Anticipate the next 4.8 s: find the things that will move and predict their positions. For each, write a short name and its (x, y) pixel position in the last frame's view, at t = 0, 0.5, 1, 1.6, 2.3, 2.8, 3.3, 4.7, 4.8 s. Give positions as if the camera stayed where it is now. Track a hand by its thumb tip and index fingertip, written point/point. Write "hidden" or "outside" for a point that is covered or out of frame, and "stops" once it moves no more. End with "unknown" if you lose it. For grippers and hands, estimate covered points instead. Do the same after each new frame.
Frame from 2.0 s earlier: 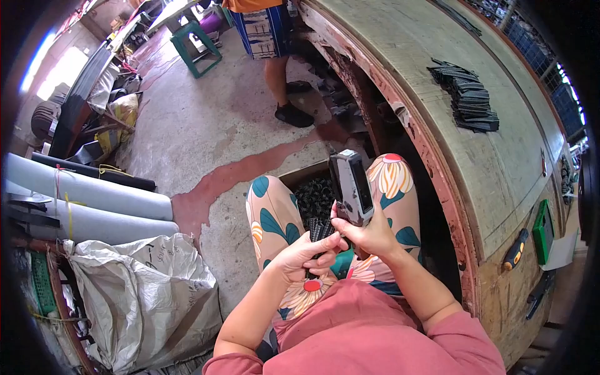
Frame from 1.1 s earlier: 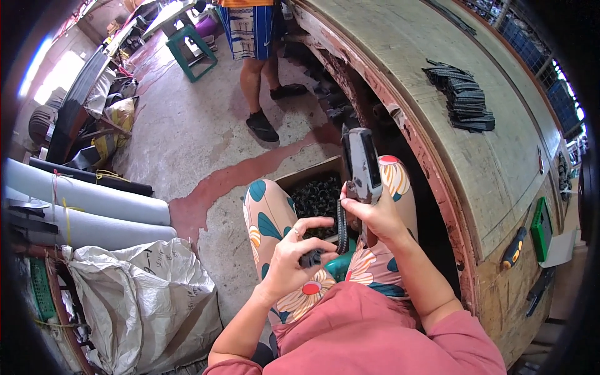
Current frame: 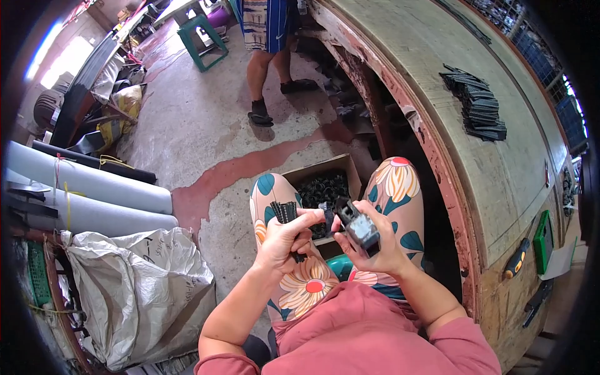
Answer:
grey metal plier stapler: (357, 226) (358, 202) (360, 195) (329, 236) (323, 243) (326, 243) (341, 245) (362, 237) (365, 235)
bundle of black strips: (286, 216) (290, 223) (294, 226) (254, 209) (275, 224) (279, 224) (295, 234) (293, 192) (288, 194)
black stitched strip: (327, 216) (329, 207) (330, 208) (290, 209) (298, 218) (301, 218) (315, 217) (326, 190) (326, 199)
left hand: (315, 211)/(319, 216) (324, 216)/(324, 215) (327, 218)/(325, 215) (282, 213)/(281, 209) (287, 230)/(284, 222) (289, 231)/(287, 221) (311, 222)/(313, 240) (313, 177)/(322, 175) (305, 180)/(310, 177)
right hand: (342, 232)/(343, 210) (338, 219)/(343, 205) (337, 222)/(345, 207) (341, 251)/(343, 223) (338, 257)/(340, 229) (343, 255)/(340, 228) (324, 271)/(328, 257) (349, 269)/(347, 258) (350, 267)/(349, 256)

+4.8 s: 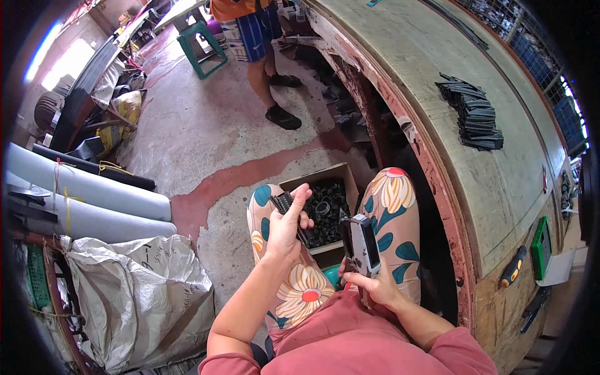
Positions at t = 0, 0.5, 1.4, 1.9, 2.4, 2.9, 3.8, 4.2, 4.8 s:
grey metal plier stapler: (361, 246) (373, 223) (361, 207) (370, 187) (355, 198) (362, 243) (351, 214) (352, 213) (325, 254)
bundle of black strips: (284, 205) (308, 242) (317, 248) (305, 262) (316, 271) (283, 227) (295, 234) (297, 236) (258, 226)
black stitched strip: hidden hidden (332, 240) (339, 240) (343, 252) (324, 236) (329, 226) (331, 226) (287, 227)
left hand: (301, 191)/(306, 188) (325, 239)/(323, 229) (331, 244)/(335, 236) (327, 266)/(322, 261) (336, 273)/(337, 264) (313, 227)/(313, 229) (325, 233)/(324, 231) (326, 234)/(326, 231) (280, 231)/(278, 227)
right hand: (346, 277)/(344, 266) (356, 250)/(354, 242) (339, 235)/(341, 228) (350, 221)/(351, 210) (342, 228)/(342, 223) (342, 259)/(343, 226) (337, 239)/(341, 221) (337, 239)/(342, 223) (337, 267)/(339, 241)

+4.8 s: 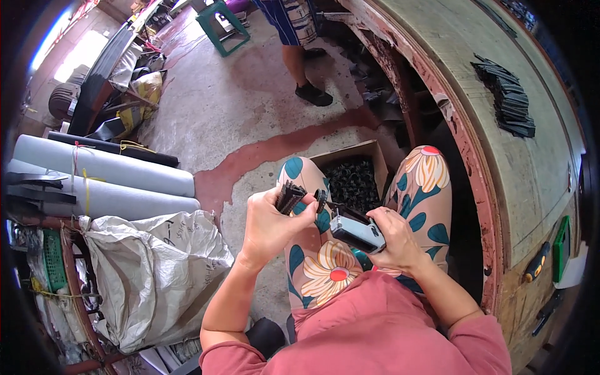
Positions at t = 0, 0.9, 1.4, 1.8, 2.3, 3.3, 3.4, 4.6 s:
grey metal plier stapler: (356, 231) (357, 232) (375, 232) (374, 224) (381, 217) (396, 181) (397, 181) (390, 180)
bundle of black strips: (290, 198) (312, 211) (327, 218) (349, 229) (319, 186) (347, 222) (348, 223) (325, 210)
black stitched strip: (321, 200) (336, 203) (349, 202) (356, 191) (353, 175) hidden hidden hidden
black stitched strip: hidden hidden hidden hidden hidden (364, 231) (365, 232) (361, 207)
left hand: (313, 204)/(311, 200) (322, 216)/(321, 205) (342, 210)/(348, 222) (353, 216)/(364, 218) (340, 174)/(351, 169) (369, 224)/(370, 226) (371, 224)/(371, 227) (357, 213)/(355, 210)
right hand: (368, 245)/(372, 218) (372, 245)/(372, 218) (355, 260)/(359, 244) (357, 256)/(358, 246) (367, 249)/(365, 241) (377, 210)/(378, 203) (376, 209)/(378, 202) (375, 208)/(378, 198)

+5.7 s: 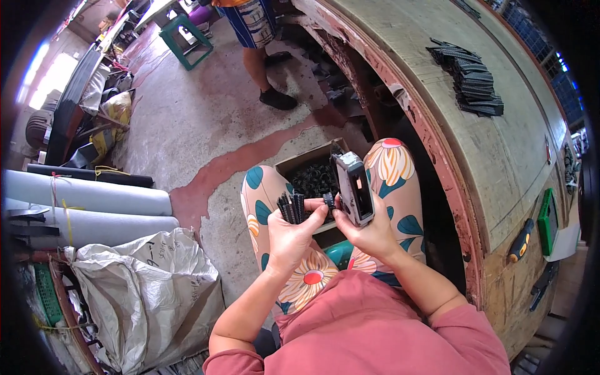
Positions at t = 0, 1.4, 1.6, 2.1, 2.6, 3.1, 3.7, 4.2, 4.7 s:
grey metal plier stapler: (352, 187) (319, 234) (320, 234) (325, 236) (337, 234) (345, 232) (344, 210) (363, 211) (372, 184)
bundle of black strips: (292, 209) (263, 207) (273, 213) (281, 216) (251, 195) (266, 192) (283, 188) (291, 202) (311, 228)
black stitched strip: (329, 201) (287, 208) (294, 209) (300, 210) (311, 207) (320, 202) (317, 177) hidden hidden
left hand: (324, 207)/(323, 205) (279, 217)/(275, 212) (284, 219)/(278, 213) (291, 220)/(283, 214) (280, 192)/(281, 204) (332, 221)/(350, 227) (299, 177)/(314, 166) (302, 185)/(304, 177) (319, 214)/(333, 210)
right hand: (337, 213)/(342, 197) (333, 249)/(333, 220) (337, 247)/(335, 220) (339, 249)/(337, 221) (335, 246)/(337, 229) (322, 269)/(324, 253) (330, 243)/(328, 234) (349, 241)/(347, 234) (354, 213)/(351, 207)

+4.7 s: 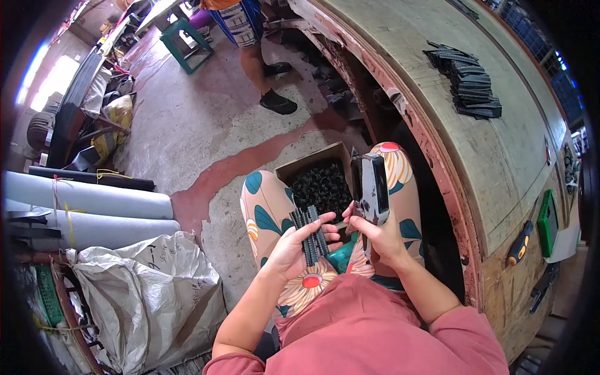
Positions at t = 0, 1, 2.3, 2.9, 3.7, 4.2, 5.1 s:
grey metal plier stapler: (370, 188) (372, 165) (356, 213) (355, 194) (354, 195) (320, 230) (322, 232)
bundle of black strips: (309, 232) (306, 238) (286, 205) (291, 213) (286, 209) (254, 204) (274, 213)
black stitched strip: hidden (341, 220) (326, 207) (329, 201) (320, 200) (283, 203) (295, 206)
left hand: (317, 218)/(331, 215) (331, 234)/(325, 246) (317, 205)/(319, 210) (324, 208)/(324, 206) (313, 205)/(312, 203) (274, 210)/(269, 208) (290, 218)/(280, 213)
right hand: (353, 217)/(349, 212) (351, 197)/(351, 187) (338, 230)/(343, 206) (336, 216)/(346, 201) (334, 219)/(342, 204) (328, 248)/(333, 218) (337, 245)/(335, 218)

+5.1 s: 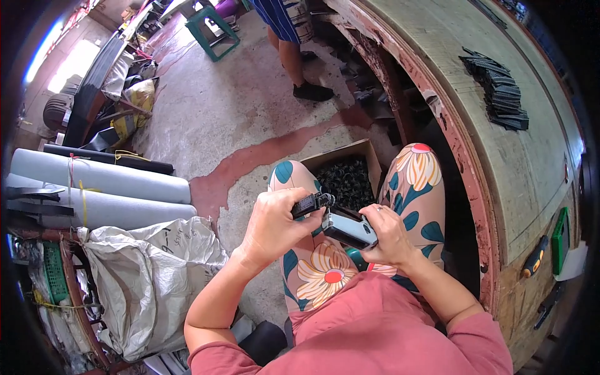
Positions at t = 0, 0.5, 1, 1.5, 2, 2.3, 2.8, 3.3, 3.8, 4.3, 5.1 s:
grey metal plier stapler: (349, 228) (367, 226) (373, 216) (375, 216) (386, 216) (391, 210) (391, 176) (410, 160) (400, 156) (394, 188) (388, 187)
bundle of black strips: (306, 205) (323, 220) (330, 218) (307, 179) (313, 174) (308, 180) (341, 210) (317, 213) (336, 240) (307, 195) (320, 197)
black stitched strip: (327, 200) (342, 195) (349, 178) (344, 169) (349, 165) hidden hidden hidden hidden hidden hidden
black stitched strip: hidden hidden hidden hidden hidden hidden hidden (367, 209) (368, 215) (352, 209) (360, 196)
left hand: (321, 211)/(311, 205) (330, 211)/(341, 225) (339, 202)/(350, 207) (330, 169)/(344, 161) (334, 163)/(337, 154) (325, 171)/(329, 168) (351, 209)/(348, 185) (333, 212)/(339, 210) (357, 245)/(357, 235) (344, 201)/(341, 201) (355, 201)/(354, 202)
right hand: (363, 242)/(364, 215) (350, 255)/(353, 241) (351, 248)/(352, 240) (360, 246)/(361, 237) (369, 246)/(368, 237) (373, 237)/(371, 233) (368, 205)/(367, 200) (382, 188)/(383, 179) (378, 186)/(378, 177) (370, 214)/(373, 199) (366, 213)/(373, 194)

